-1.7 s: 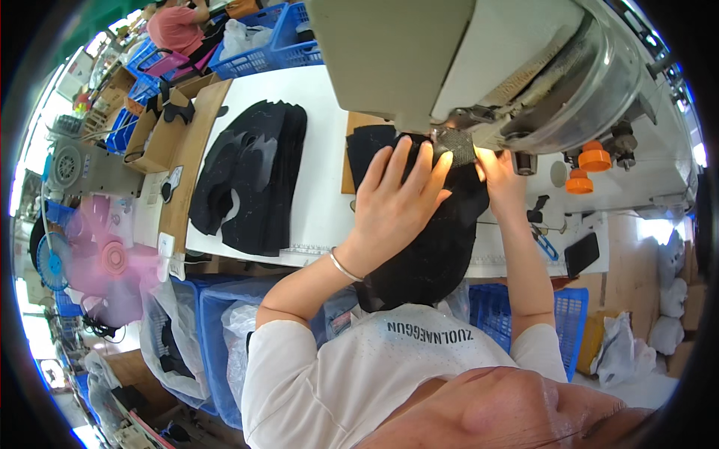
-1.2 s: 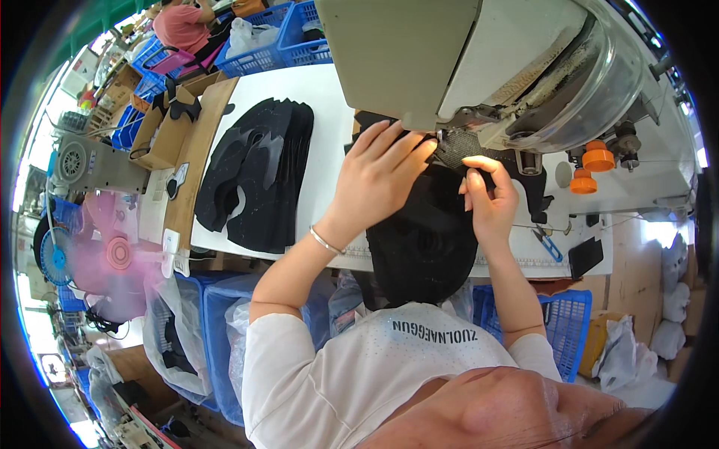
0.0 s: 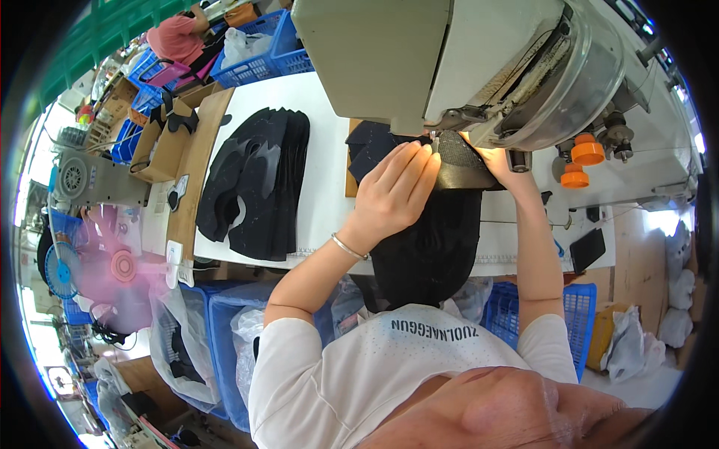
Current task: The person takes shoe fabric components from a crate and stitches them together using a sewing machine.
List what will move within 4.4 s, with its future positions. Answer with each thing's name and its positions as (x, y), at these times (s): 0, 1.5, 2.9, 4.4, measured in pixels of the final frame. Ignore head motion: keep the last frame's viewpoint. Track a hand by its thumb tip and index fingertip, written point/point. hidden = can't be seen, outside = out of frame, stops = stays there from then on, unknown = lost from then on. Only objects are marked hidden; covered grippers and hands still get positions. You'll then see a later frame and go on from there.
black fabric shoe upper: (449, 166) (455, 158) (448, 180) (242, 175)
left hand: (420, 171)/(433, 156) (433, 177)/(450, 162) (413, 168)/(421, 158) (202, 149)/(202, 139)
right hand: (471, 141)/(476, 138) (476, 146)/(483, 128) (440, 201)/(440, 180) (468, 220)/(466, 206)

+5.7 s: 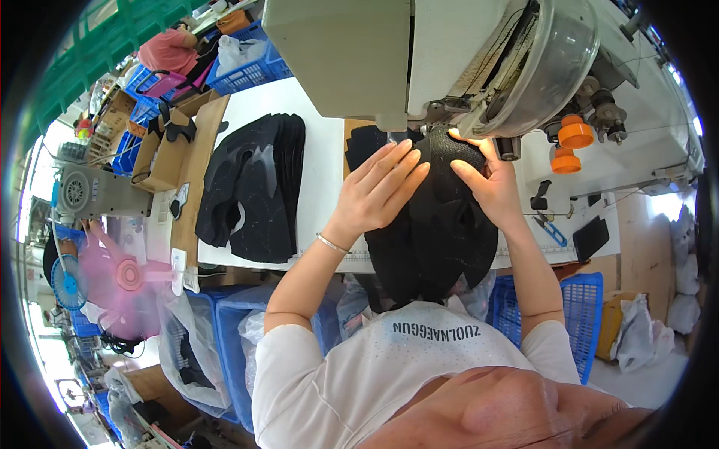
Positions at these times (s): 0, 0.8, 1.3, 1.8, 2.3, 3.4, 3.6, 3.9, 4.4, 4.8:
black fabric shoe upper: (447, 202) (446, 199) (444, 199) (454, 192) (452, 194) (442, 151) (439, 147) (438, 149) (439, 173) (447, 160)
left hand: (408, 181)/(422, 165) (407, 174)/(418, 159) (407, 180)/(419, 168) (401, 166)/(418, 151) (451, 200)/(447, 162) (408, 172)/(422, 151) (400, 162)/(414, 142) (396, 143)/(406, 133) (412, 194)/(425, 172) (416, 170)/(429, 152)
right hand: (453, 163)/(454, 147) (457, 153)/(462, 149) (457, 152)/(466, 157) (462, 150)/(474, 144) (468, 137)/(475, 135) (472, 150)/(471, 144) (463, 166)/(460, 153) (458, 163)/(457, 145) (456, 150)/(458, 138) (475, 137)/(479, 134)

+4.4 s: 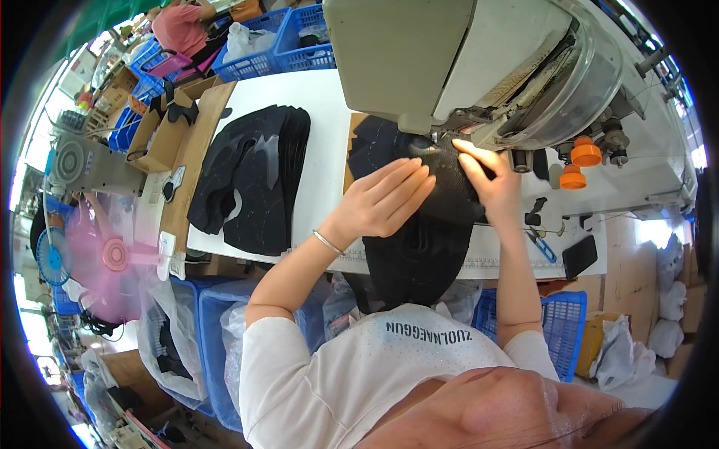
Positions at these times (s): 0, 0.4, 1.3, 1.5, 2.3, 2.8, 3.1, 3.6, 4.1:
black fabric shoe upper: (444, 180) (451, 168) (451, 162) (453, 162) (453, 162) (452, 170) (447, 179) (446, 183) (437, 173)
left hand: (415, 198)/(430, 178) (421, 175)/(436, 158) (435, 184)/(448, 170) (435, 182)/(447, 167) (433, 176)/(453, 166) (423, 186)/(441, 178) (418, 188)/(432, 177) (411, 169)/(423, 158) (407, 135)/(410, 126)
right hand: (460, 159)/(463, 148) (476, 149)/(481, 147) (483, 155)/(484, 143) (484, 154)/(487, 142) (472, 158)/(477, 157) (459, 188)/(461, 169) (448, 208)/(448, 189) (439, 207)/(436, 192) (442, 171)/(436, 158)

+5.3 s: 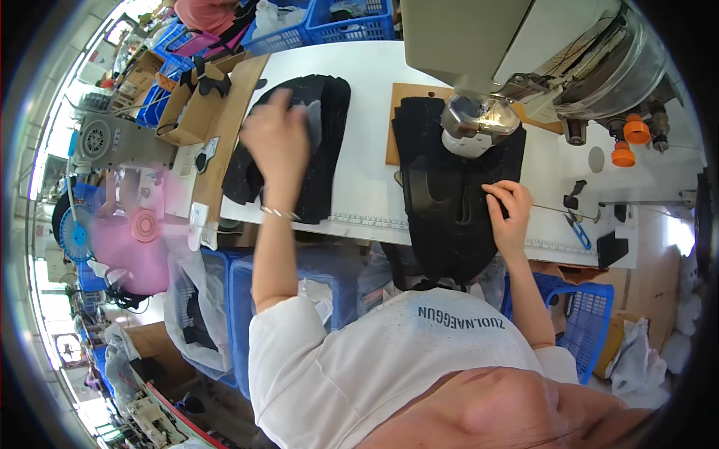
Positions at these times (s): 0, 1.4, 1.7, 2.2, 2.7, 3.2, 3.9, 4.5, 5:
black fabric shoe upper: (458, 200) (490, 184) (488, 183) (489, 186) (495, 180) (499, 174) (490, 169) (491, 131) (487, 125)
left hand: (310, 116)/(297, 102) (455, 148)/(471, 131) (452, 145)/(470, 128) (453, 170)/(468, 159) (457, 161)/(470, 150) (457, 154)/(478, 138) (487, 170)/(493, 136) (456, 152)/(475, 128) (452, 125)/(460, 107)
right hand: (490, 197)/(488, 189) (498, 137)/(500, 124) (498, 136)/(497, 124) (505, 139)/(510, 138) (505, 129)/(514, 136) (506, 131)/(515, 122) (509, 133)/(518, 114) (514, 135)/(514, 133) (499, 143)/(502, 124)

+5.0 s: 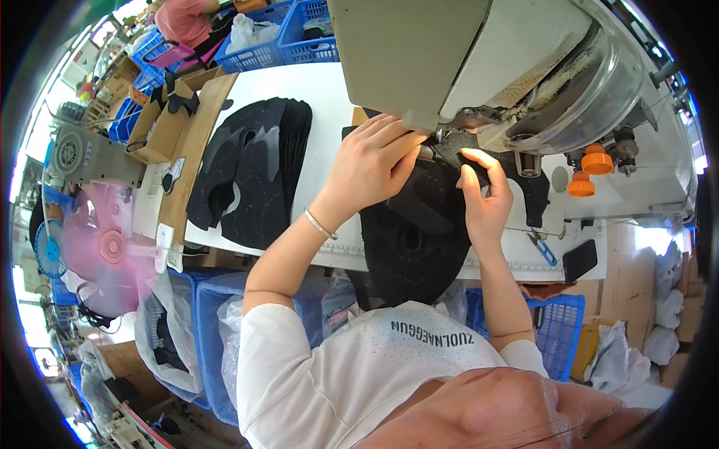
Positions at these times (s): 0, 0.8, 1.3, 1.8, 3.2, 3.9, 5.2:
black fabric shoe upper: (449, 152) (454, 169) (457, 166) (459, 168) (458, 171) (453, 179) (278, 99)
left hand: (414, 153)/(423, 135) (426, 176)/(443, 160) (432, 173)/(447, 157) (439, 188)/(456, 173) (434, 182)/(454, 178) (416, 181)/(430, 169) (257, 124)/(249, 122)
right hand: (461, 170)/(464, 151) (471, 143)/(475, 140) (471, 144)/(479, 139) (469, 149)/(472, 144) (472, 178)/(473, 160) (443, 212)/(448, 186) (482, 190)/(478, 175)

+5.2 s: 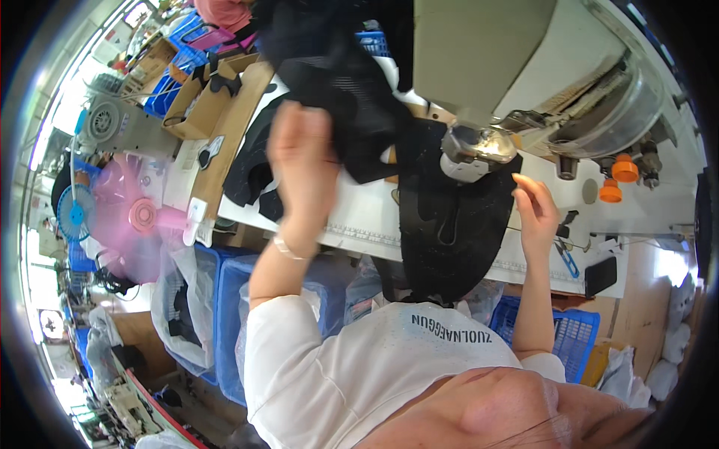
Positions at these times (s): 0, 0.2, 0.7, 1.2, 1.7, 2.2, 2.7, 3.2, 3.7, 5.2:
black fabric shoe upper: (331, 84) (269, 133) (291, 152) stops
black fabric shoe upper: (452, 213) (452, 213) (452, 213) (472, 210) (489, 209) (487, 205) (488, 206) (491, 205) (495, 202) (494, 155)
left hand: (309, 106)/(301, 103) (219, 104)/(227, 88) (389, 177)/(379, 148) (458, 184)/(448, 138) (458, 182)/(475, 167) (458, 175)/(475, 161) (453, 192)/(469, 183) (455, 191)/(468, 182) (460, 174)/(474, 165) (452, 174)/(479, 155)
right hand: (516, 192)/(514, 178) (501, 215)/(497, 205) (477, 221)/(476, 212) (497, 189)/(504, 159) (501, 179)/(501, 154) (500, 172)/(503, 159) (504, 168)/(508, 159) (505, 164)/(511, 160) (509, 161)/(517, 159) (515, 161)/(517, 156)

